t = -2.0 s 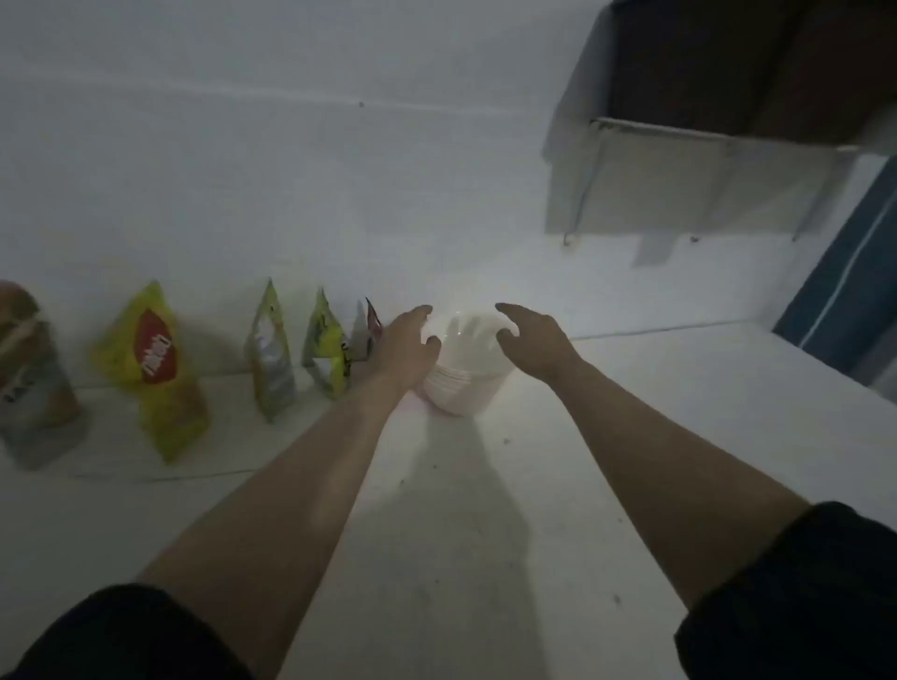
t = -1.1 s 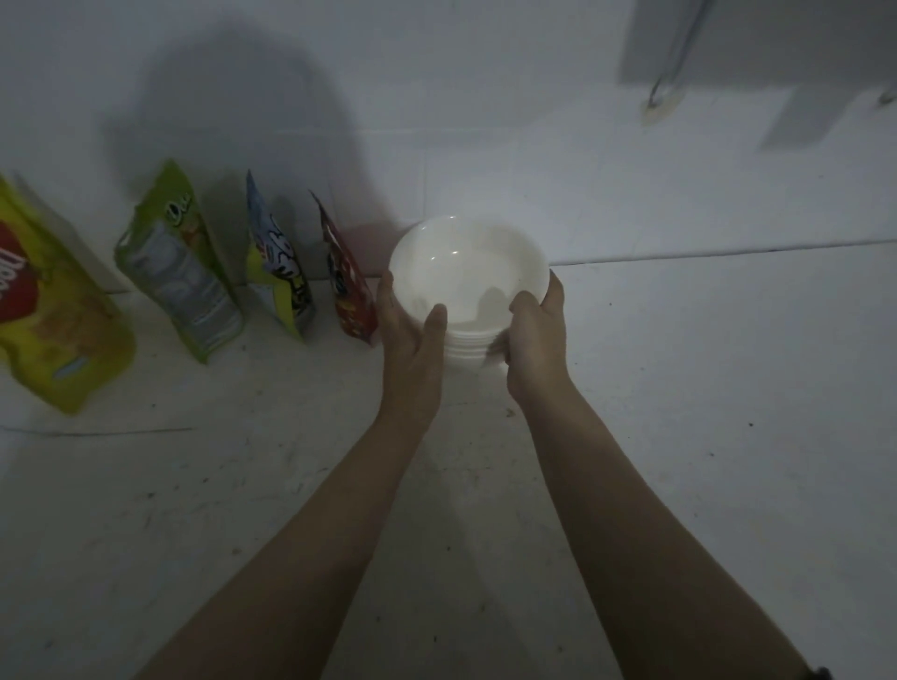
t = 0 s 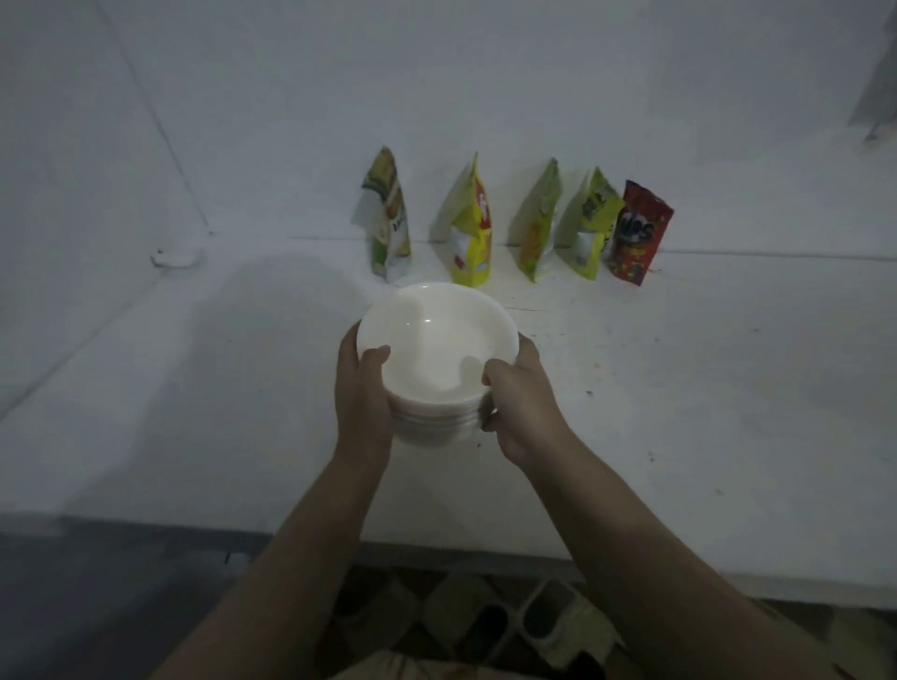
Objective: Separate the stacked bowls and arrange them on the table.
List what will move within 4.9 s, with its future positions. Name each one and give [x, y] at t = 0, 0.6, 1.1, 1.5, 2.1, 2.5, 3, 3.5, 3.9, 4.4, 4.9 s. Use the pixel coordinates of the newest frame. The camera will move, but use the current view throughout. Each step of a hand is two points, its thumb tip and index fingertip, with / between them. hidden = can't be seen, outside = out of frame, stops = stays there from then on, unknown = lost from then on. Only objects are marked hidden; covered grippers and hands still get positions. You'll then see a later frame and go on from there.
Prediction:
small white bowl: [437, 344] [342, 372] [341, 354] [422, 321] [692, 330] [794, 332] [801, 326] stops
small white bowl: hidden hidden hidden hidden [632, 328] [692, 337] [713, 344] [653, 322] [664, 293] [656, 312] [656, 312]
small white bowl: hidden hidden hidden hidden hidden hidden hidden hidden [566, 331] [576, 342] [566, 311]
left hand: [387, 350]/[378, 318] [277, 394]/[261, 360] [270, 374]/[254, 341] [327, 305]/[335, 280] [621, 299]/[604, 291] [665, 315]/[638, 309] [687, 337]/[677, 324] [615, 315]/[610, 306] [544, 315]/[531, 313] [550, 326]/[547, 322] [534, 297]/[532, 284]
right hand: [490, 376]/[496, 332] [389, 384]/[396, 337] [400, 334]/[372, 273] [483, 334]/[483, 274] [782, 319]/[769, 275] [857, 360]/[862, 349] [832, 366]/[792, 370] [717, 310]/[691, 298] [710, 310]/[703, 305] [701, 322]/[714, 320] [638, 303]/[630, 282]

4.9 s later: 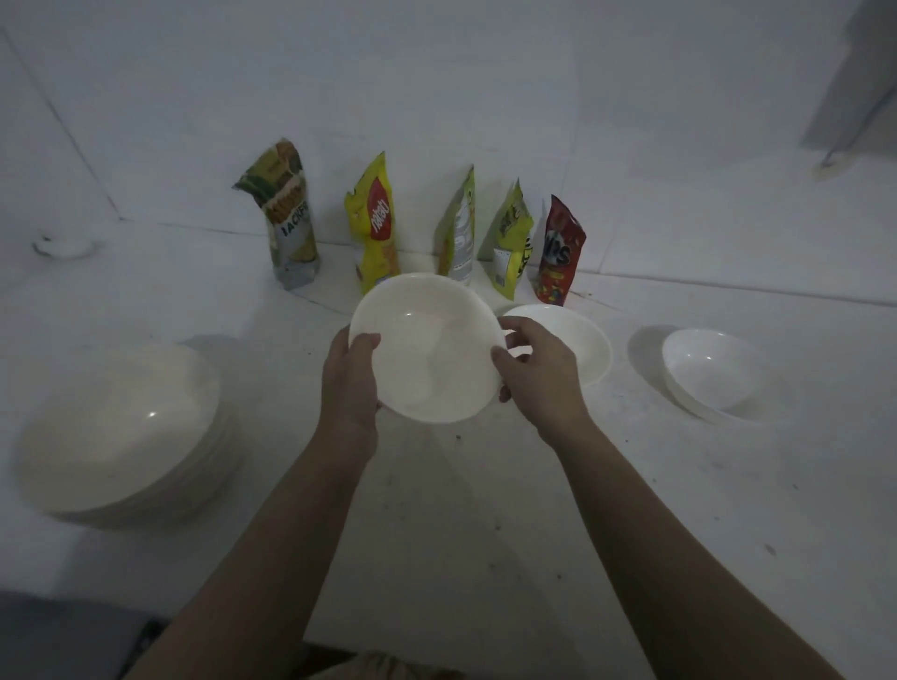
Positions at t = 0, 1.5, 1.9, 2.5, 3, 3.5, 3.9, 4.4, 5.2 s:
small white bowl: [428, 348] [358, 338] stops
large white bowl: [119, 428] [119, 428] [119, 428] [163, 425] [229, 421] [244, 421] [246, 418] [272, 404] [133, 351]
large white bowl: hidden hidden hidden hidden [246, 428] [264, 429] [273, 426] [290, 401] [225, 354]
large white bowl: hidden hidden hidden hidden [217, 442] [230, 438] [236, 435] [236, 422] [234, 419]
left hand: [375, 333]/[376, 318] [155, 324]/[166, 314] [134, 345]/[138, 321] [147, 388]/[153, 377] [223, 332]/[256, 340] [247, 342]/[271, 325] [260, 351]/[284, 328] [229, 340]/[261, 328] [184, 382]/[205, 347]
right hand: [500, 348]/[497, 321] [346, 365]/[388, 364] [326, 390]/[340, 383] [251, 406]/[240, 382] [311, 388]/[289, 394] [258, 345]/[262, 372] [280, 346]/[258, 363] [311, 338]/[308, 363] [217, 337]/[172, 340]

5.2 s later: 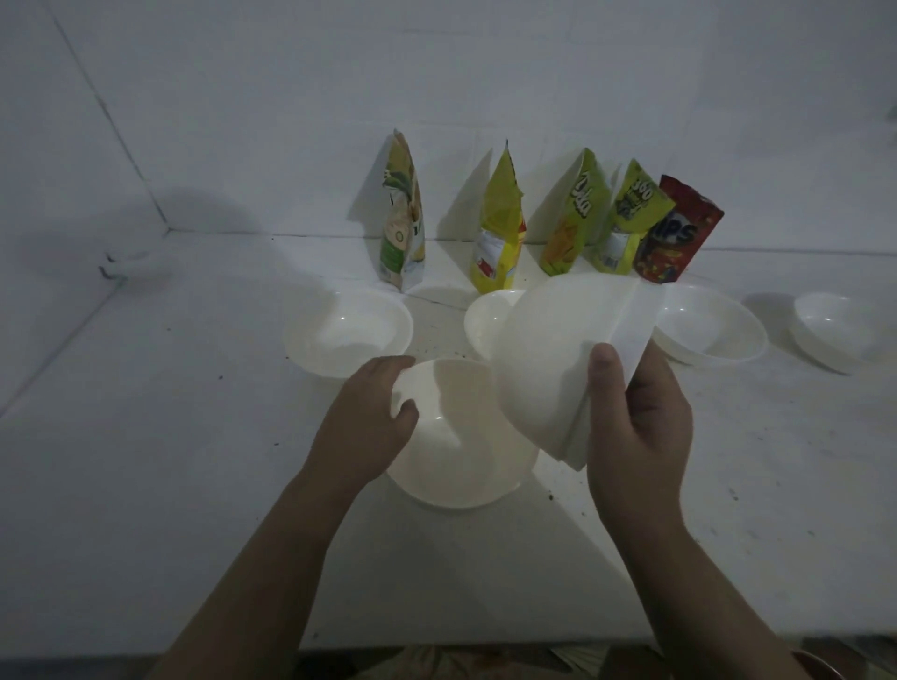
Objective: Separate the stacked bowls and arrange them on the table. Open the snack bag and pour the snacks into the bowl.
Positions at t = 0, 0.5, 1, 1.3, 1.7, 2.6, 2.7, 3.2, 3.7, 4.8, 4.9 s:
large white bowl: [619, 372] [802, 388] outside outside outside outside outside outside hidden hidden hidden
large white bowl: [561, 365] [680, 379] [796, 430] [826, 440] [812, 425] [658, 414] [658, 414] [669, 404] stops
jackfruit chips bag: [401, 213] [401, 213] [401, 213] [401, 213] [401, 213] [401, 213] [401, 213] [401, 213] [401, 213] [414, 164] [394, 157]
left hand: [409, 401]/[412, 360] [630, 387]/[638, 313] outside/[848, 359] outside/[888, 385] outside/[880, 376] [633, 410]/[611, 401] [632, 408]/[610, 398] [640, 335]/[615, 316] [356, 208]/[372, 214] [369, 155]/[382, 198] [340, 167]/[352, 196]
right hand: [603, 346]/[580, 356] [777, 353]/[752, 350] outside/[891, 406] outside outside [856, 440]/[892, 489] [853, 439]/[853, 468] [760, 342]/[731, 346] [440, 228]/[449, 222] [440, 172]/[435, 171] [427, 163]/[420, 161]

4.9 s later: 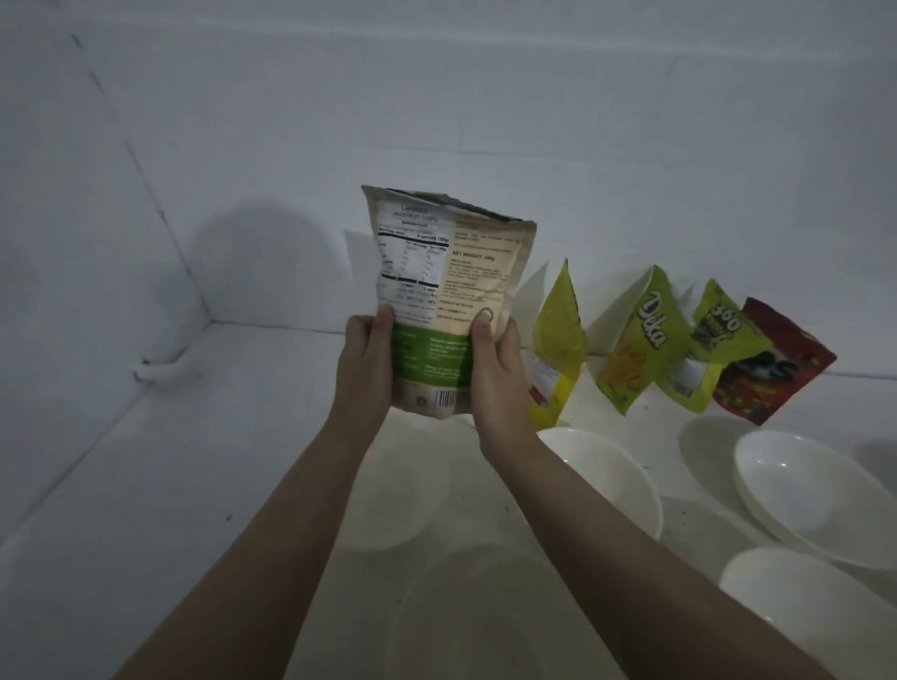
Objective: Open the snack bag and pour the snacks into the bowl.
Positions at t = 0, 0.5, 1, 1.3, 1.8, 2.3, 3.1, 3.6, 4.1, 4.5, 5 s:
jackfruit chips bag: [443, 301] [221, 480] [110, 563] [105, 581] [58, 600] outside [7, 600] outside [82, 575] [95, 559] [151, 505]
left hand: [382, 305]/[394, 328] [105, 520]/[162, 491] [23, 591]/[63, 559] outside/[46, 568] outside outside outside outside [81, 538]/[128, 545] [101, 534]/[131, 537] [119, 470]/[172, 451]
right hand: [481, 311]/[472, 307] [282, 476]/[264, 461] [178, 541]/[196, 520] [180, 538]/[191, 533] [59, 543]/[56, 522] outside [76, 544]/[77, 586] outside outside outside [96, 571]/[118, 647]

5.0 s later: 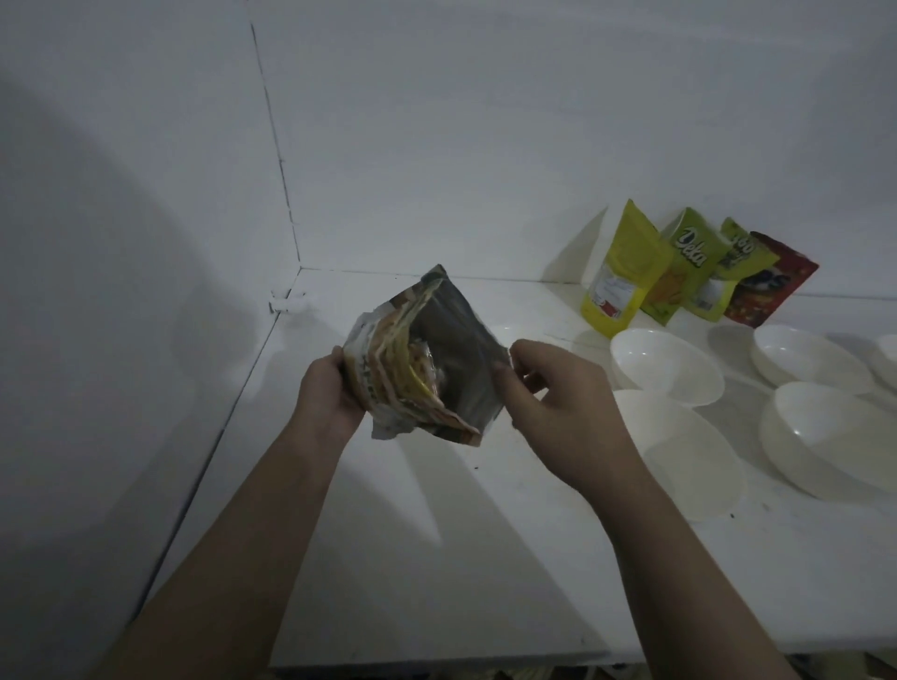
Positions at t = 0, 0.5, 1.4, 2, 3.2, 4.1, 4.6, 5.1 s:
jackfruit chips bag: [423, 360] [464, 299] [459, 302] [455, 305] [449, 299] stops
left hand: [351, 356]/[372, 347] [377, 280]/[402, 275] [375, 262]/[389, 274] [371, 264]/[387, 277] [363, 257]/[376, 268] stops
right hand: [496, 354]/[527, 391] [537, 336]/[547, 361] [541, 277]/[534, 285] [535, 285]/[528, 293] [531, 281]/[527, 289] [538, 279]/[533, 287] [530, 280]/[526, 289] [530, 274]/[527, 284]

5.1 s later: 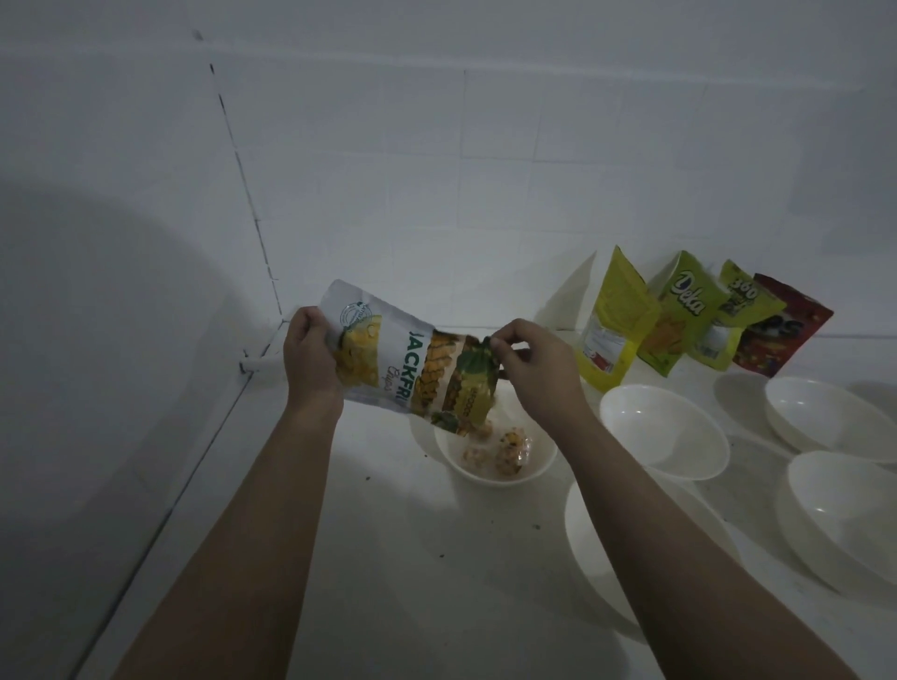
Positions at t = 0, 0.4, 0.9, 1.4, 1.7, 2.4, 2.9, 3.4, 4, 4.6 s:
jackfruit chips bag: [409, 360] [405, 353] [399, 350] [421, 354] [510, 362] [626, 366] [640, 366] [641, 363] [654, 366] [689, 369]
left hand: [320, 318]/[326, 332] [310, 316]/[318, 333] [307, 314]/[311, 331] [328, 318]/[336, 332] [418, 315]/[420, 341] [532, 317]/[552, 333] [551, 309]/[564, 332] [553, 305]/[564, 333] [605, 311]/[600, 328] [661, 331]/[624, 314]
right hand: [497, 338]/[492, 350] [494, 329]/[488, 340] [491, 320]/[484, 326] [525, 315]/[513, 313] [626, 331]/[611, 327] [713, 334]/[700, 341] [719, 351]/[710, 359] [721, 351]/[709, 357] [700, 344]/[681, 337] [713, 309]/[715, 315]

